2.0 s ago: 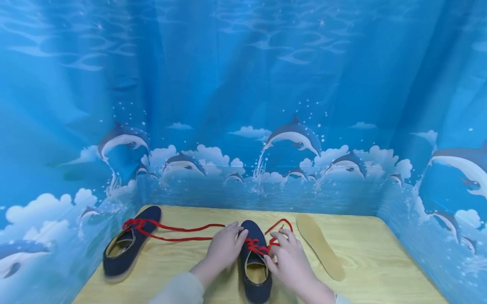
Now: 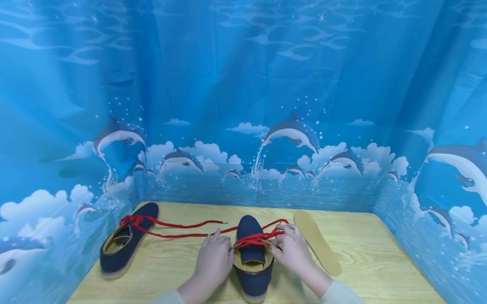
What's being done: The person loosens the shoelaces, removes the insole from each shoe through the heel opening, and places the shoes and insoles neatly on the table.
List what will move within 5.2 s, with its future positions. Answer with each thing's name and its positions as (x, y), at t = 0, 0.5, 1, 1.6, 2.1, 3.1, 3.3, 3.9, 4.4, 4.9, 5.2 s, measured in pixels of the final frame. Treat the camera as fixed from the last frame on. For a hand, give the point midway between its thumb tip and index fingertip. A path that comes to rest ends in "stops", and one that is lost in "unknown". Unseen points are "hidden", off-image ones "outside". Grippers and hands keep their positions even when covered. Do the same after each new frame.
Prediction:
left hand: (231, 254) (242, 249) (236, 238) (226, 246) (228, 247) (238, 244) (236, 238) (241, 218) (245, 217) (246, 221) (242, 222)
right hand: (273, 250) (262, 249) (265, 244) (271, 244) (270, 246) (263, 250) (264, 251) (265, 256) (263, 261) (266, 262) (270, 260)

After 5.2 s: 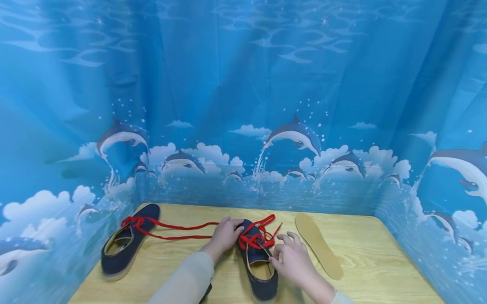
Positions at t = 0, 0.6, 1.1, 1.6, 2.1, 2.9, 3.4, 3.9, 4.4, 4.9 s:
left hand: (243, 224) (238, 231) (237, 229) (238, 230) (230, 238) (233, 245) (229, 251) (225, 254) (230, 255) (231, 255)
right hand: (272, 263) (279, 257) (281, 254) (287, 261) (284, 252) (290, 253) (285, 249) (282, 249) (271, 250) (265, 256)

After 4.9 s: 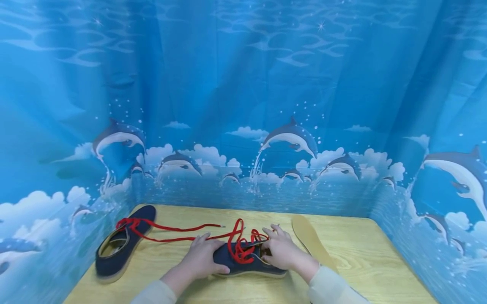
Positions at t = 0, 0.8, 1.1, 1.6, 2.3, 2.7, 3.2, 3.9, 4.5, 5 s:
tan insole: hidden hidden (265, 253) (266, 253) (267, 248) (268, 248) (272, 243) (301, 238) (323, 226) (341, 228)
right hand: (261, 258) (261, 259) (260, 254) (261, 247) (265, 236) (267, 238) (278, 229) (308, 225) (335, 222) (354, 225)

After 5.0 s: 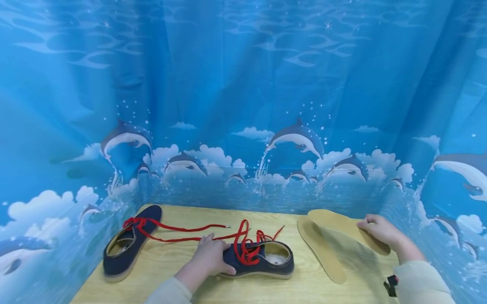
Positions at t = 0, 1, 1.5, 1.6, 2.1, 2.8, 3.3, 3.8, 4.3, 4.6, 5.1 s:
tan insole: (348, 230) hidden hidden hidden (356, 255) stops
left hand: (233, 259) (233, 259) (233, 259) (233, 259) (233, 259) (233, 259) (233, 259) (233, 258) (238, 250) (238, 246) (231, 236)

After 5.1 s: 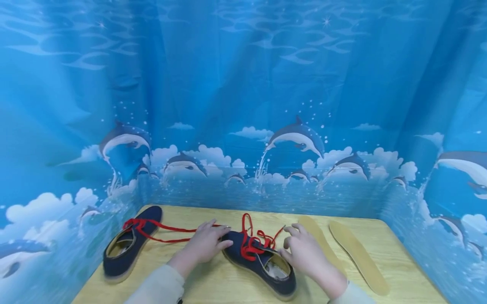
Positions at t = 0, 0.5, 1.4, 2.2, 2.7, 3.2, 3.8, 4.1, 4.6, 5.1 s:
navy shoe with red laces: (259, 262) (260, 263) (255, 262) (249, 260) (248, 258) (249, 258) (249, 256) (246, 256) (241, 254) (226, 254)
left hand: (231, 237) (234, 235) (238, 231) (241, 226) (237, 222) (248, 227) (265, 248) (261, 251) (253, 252) (238, 250)
right hand: (281, 255) (276, 260) (268, 269) (261, 265) (261, 263) (269, 262) (280, 263) (284, 261) (294, 257) (300, 255)

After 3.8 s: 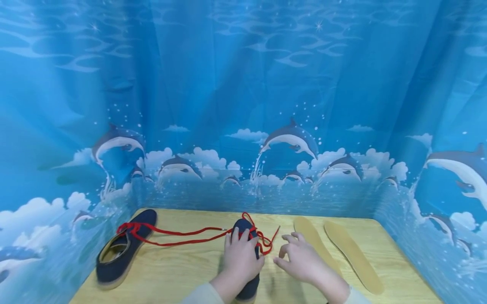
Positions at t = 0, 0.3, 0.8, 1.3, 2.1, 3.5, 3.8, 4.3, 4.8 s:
navy shoe with red laces: (245, 258) (242, 257) (237, 256) (222, 256) (195, 254) (156, 253) stops
left hand: (261, 249) (257, 253) (249, 253) (234, 252) (208, 249) (168, 249) (166, 248) (170, 245) (180, 242)
right hand: (276, 264) (280, 262) (290, 257) (296, 256) (307, 252) (326, 245) stops

